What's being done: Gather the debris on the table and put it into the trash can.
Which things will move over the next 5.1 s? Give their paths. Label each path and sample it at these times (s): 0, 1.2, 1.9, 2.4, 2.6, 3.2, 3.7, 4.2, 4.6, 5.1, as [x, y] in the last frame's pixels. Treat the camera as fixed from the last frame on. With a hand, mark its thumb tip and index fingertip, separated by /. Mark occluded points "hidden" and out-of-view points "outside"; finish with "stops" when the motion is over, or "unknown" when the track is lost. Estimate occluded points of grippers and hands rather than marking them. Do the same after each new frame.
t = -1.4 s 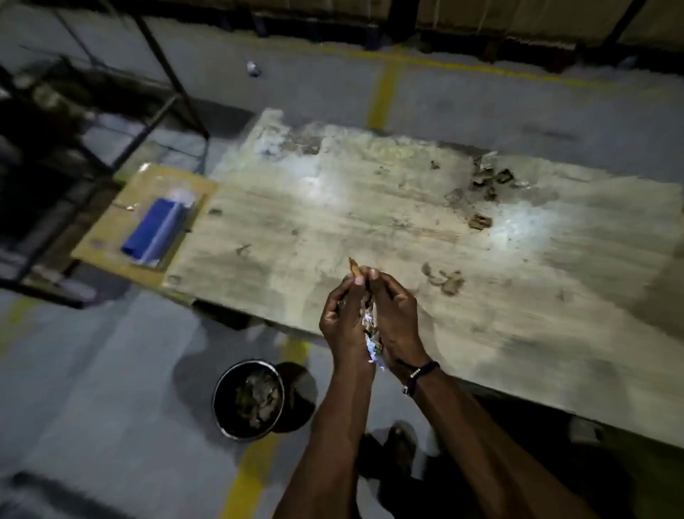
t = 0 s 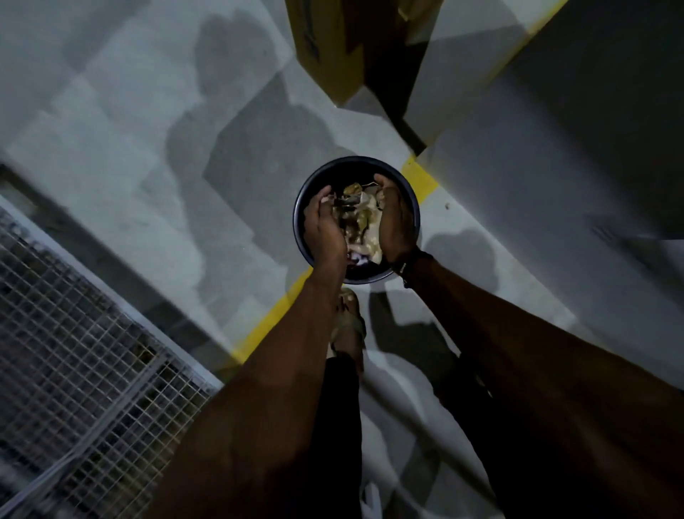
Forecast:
bunch of paper and wrapper scraps: [360, 222] [335, 215] stops

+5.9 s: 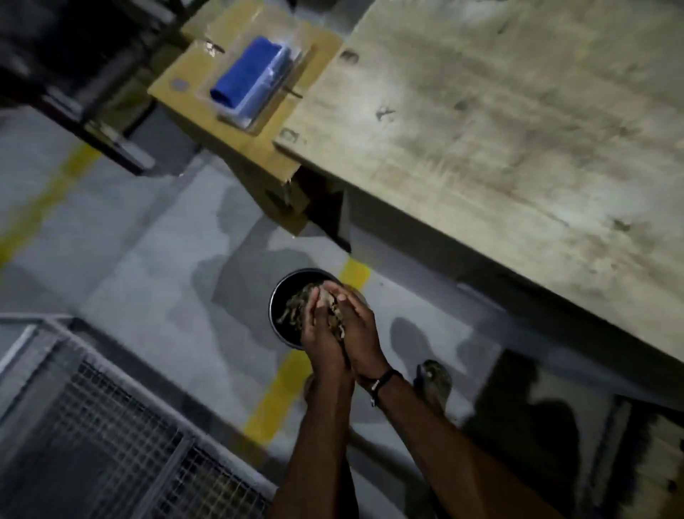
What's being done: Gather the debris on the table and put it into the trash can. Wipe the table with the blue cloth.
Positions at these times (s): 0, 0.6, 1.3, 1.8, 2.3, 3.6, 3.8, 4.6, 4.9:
bunch of brown cardboard scraps: [335, 316] [307, 306] [316, 307] stops
blue cloth: [247, 72] [247, 72] [247, 72] [247, 72] [247, 72] [250, 86] [258, 101] [237, 23] [262, 4]
left hand: [323, 300]/[321, 287] [278, 301]/[285, 294] [226, 320]/[231, 312] [85, 276]/[88, 263] [104, 82]/[118, 65] [233, 25]/[240, 21] [244, 48]/[256, 35] outside outside
right hand: [338, 300]/[326, 289] [292, 294]/[287, 292] [290, 307]/[276, 303] [255, 272]/[224, 251] [327, 39]/[296, 23] [258, 33]/[273, 32] [264, 55]/[276, 53] outside outside

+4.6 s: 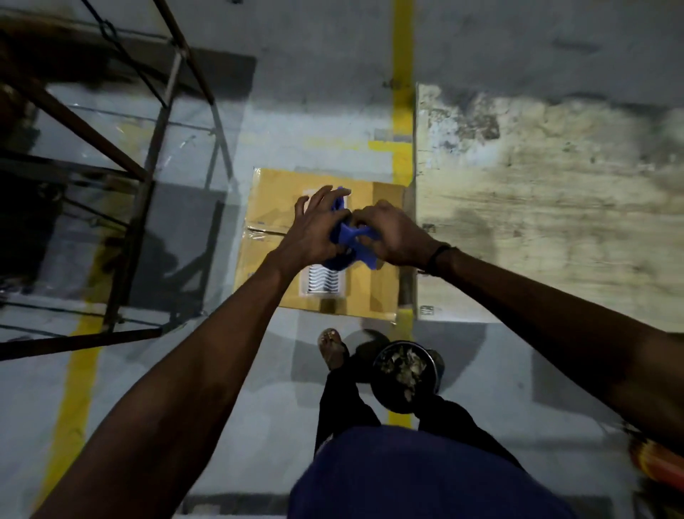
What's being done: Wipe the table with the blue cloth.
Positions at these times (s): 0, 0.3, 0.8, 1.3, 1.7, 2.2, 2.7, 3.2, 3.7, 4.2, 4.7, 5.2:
blue cloth: [353, 242] [429, 258] [583, 257] [626, 272] [621, 258] [548, 271] [498, 274] [488, 277] [482, 282] [474, 282] [472, 284] [479, 290]
left hand: [347, 251]/[347, 225] [412, 248]/[397, 226] [537, 232]/[530, 216] [534, 247]/[566, 251] [582, 251]/[569, 205] [517, 268]/[498, 210] [484, 284]/[465, 230] [437, 276]/[431, 255] [436, 266]/[426, 244] [433, 263]/[425, 243] [436, 263]/[426, 242] [438, 266]/[427, 243]
right hand: [360, 239]/[355, 233] [460, 226]/[452, 222] [631, 239]/[632, 215] [676, 239]/outside [660, 238]/[655, 215] [592, 277]/[583, 236] [534, 289]/[535, 246] [491, 277]/[491, 252] [458, 272]/[471, 245] [445, 272]/[463, 244] [442, 277]/[457, 247] [447, 281]/[462, 250]

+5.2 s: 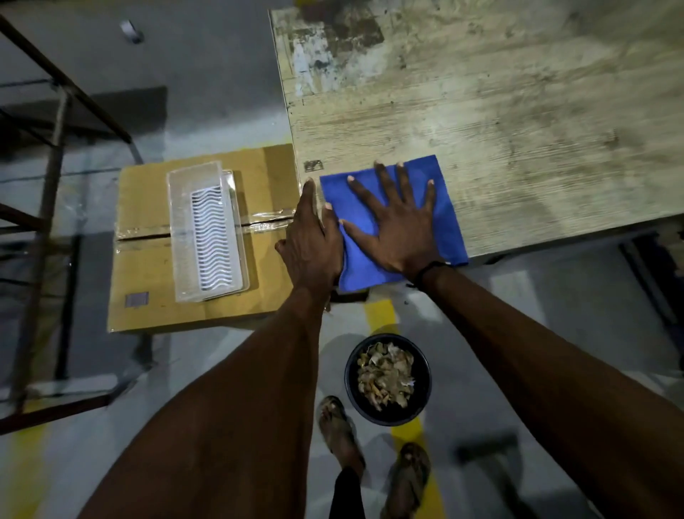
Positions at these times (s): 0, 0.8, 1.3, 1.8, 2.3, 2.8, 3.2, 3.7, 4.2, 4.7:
blue cloth: [392, 223] [442, 188] [386, 194] [425, 174] [418, 145] [427, 114] [395, 126] [408, 134] [418, 134] [429, 136]
left hand: [325, 205]/[307, 182] [328, 206]/[306, 179] [325, 208]/[308, 181] [328, 213]/[306, 182] [324, 156]/[300, 131] [326, 156]/[302, 127] stops
right hand: [345, 223]/[357, 179] [395, 180]/[412, 140] [339, 197]/[348, 153] [376, 170]/[391, 129] [375, 141]/[391, 102] [383, 108]/[401, 73] [351, 126]/[362, 87] [363, 134]/[375, 92] [373, 133]/[386, 92] [382, 134]/[398, 92]

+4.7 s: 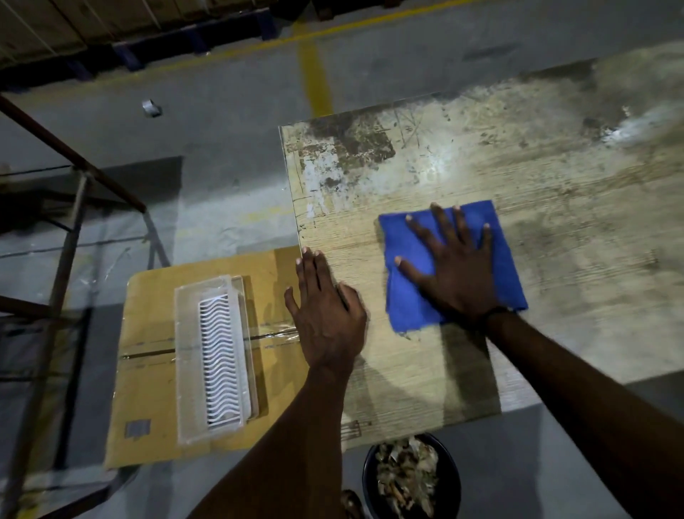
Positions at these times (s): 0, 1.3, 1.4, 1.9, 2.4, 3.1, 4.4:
blue cloth: [451, 265] [465, 311] [451, 316] [376, 229] [352, 206] [377, 193] [438, 120]
left hand: [340, 286]/[315, 255] [344, 287]/[319, 257] [344, 287]/[318, 258] [348, 288]/[316, 258] [348, 285]/[313, 256] [349, 286]/[312, 254] [320, 187]/[294, 166]
right hand: [400, 263]/[415, 217] [406, 310]/[425, 257] [392, 321]/[406, 264] [326, 241]/[339, 193] [303, 215]/[318, 174] [331, 198]/[340, 159] [396, 113]/[420, 92]

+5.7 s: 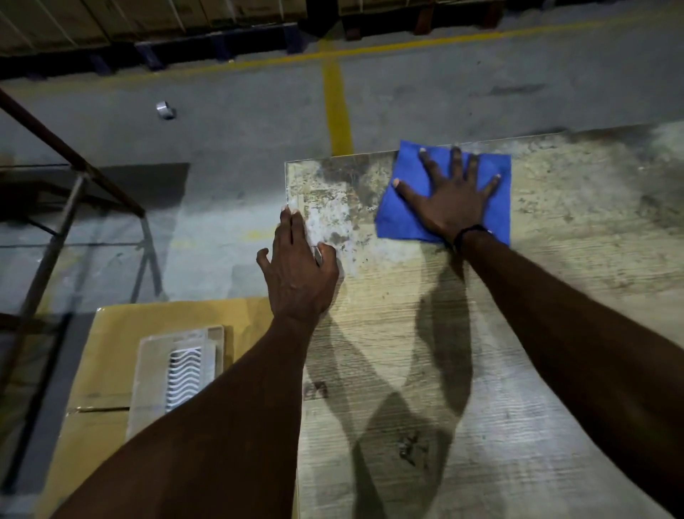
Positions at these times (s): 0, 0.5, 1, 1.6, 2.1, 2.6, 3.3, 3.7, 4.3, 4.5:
blue cloth: [447, 196] [459, 214] [464, 229] [458, 260] [474, 319] [478, 350] [448, 461] [602, 439] [600, 420] [599, 460]
left hand: [323, 244]/[294, 214] [322, 244]/[294, 215] [322, 242]/[293, 213] [321, 243]/[293, 215] [332, 347]/[304, 304] [327, 381]/[300, 334] [327, 379]/[295, 335] [403, 443]/[362, 387] [458, 404]/[416, 352] [462, 407]/[419, 354]
right hand: [398, 183]/[425, 153] [409, 202]/[434, 167] [412, 219]/[435, 181] [403, 253]/[428, 211] [414, 313]/[441, 261] [415, 339]/[449, 283] [378, 460]/[404, 384] [526, 419]/[558, 358] [529, 411]/[554, 347] [530, 461]/[538, 382]

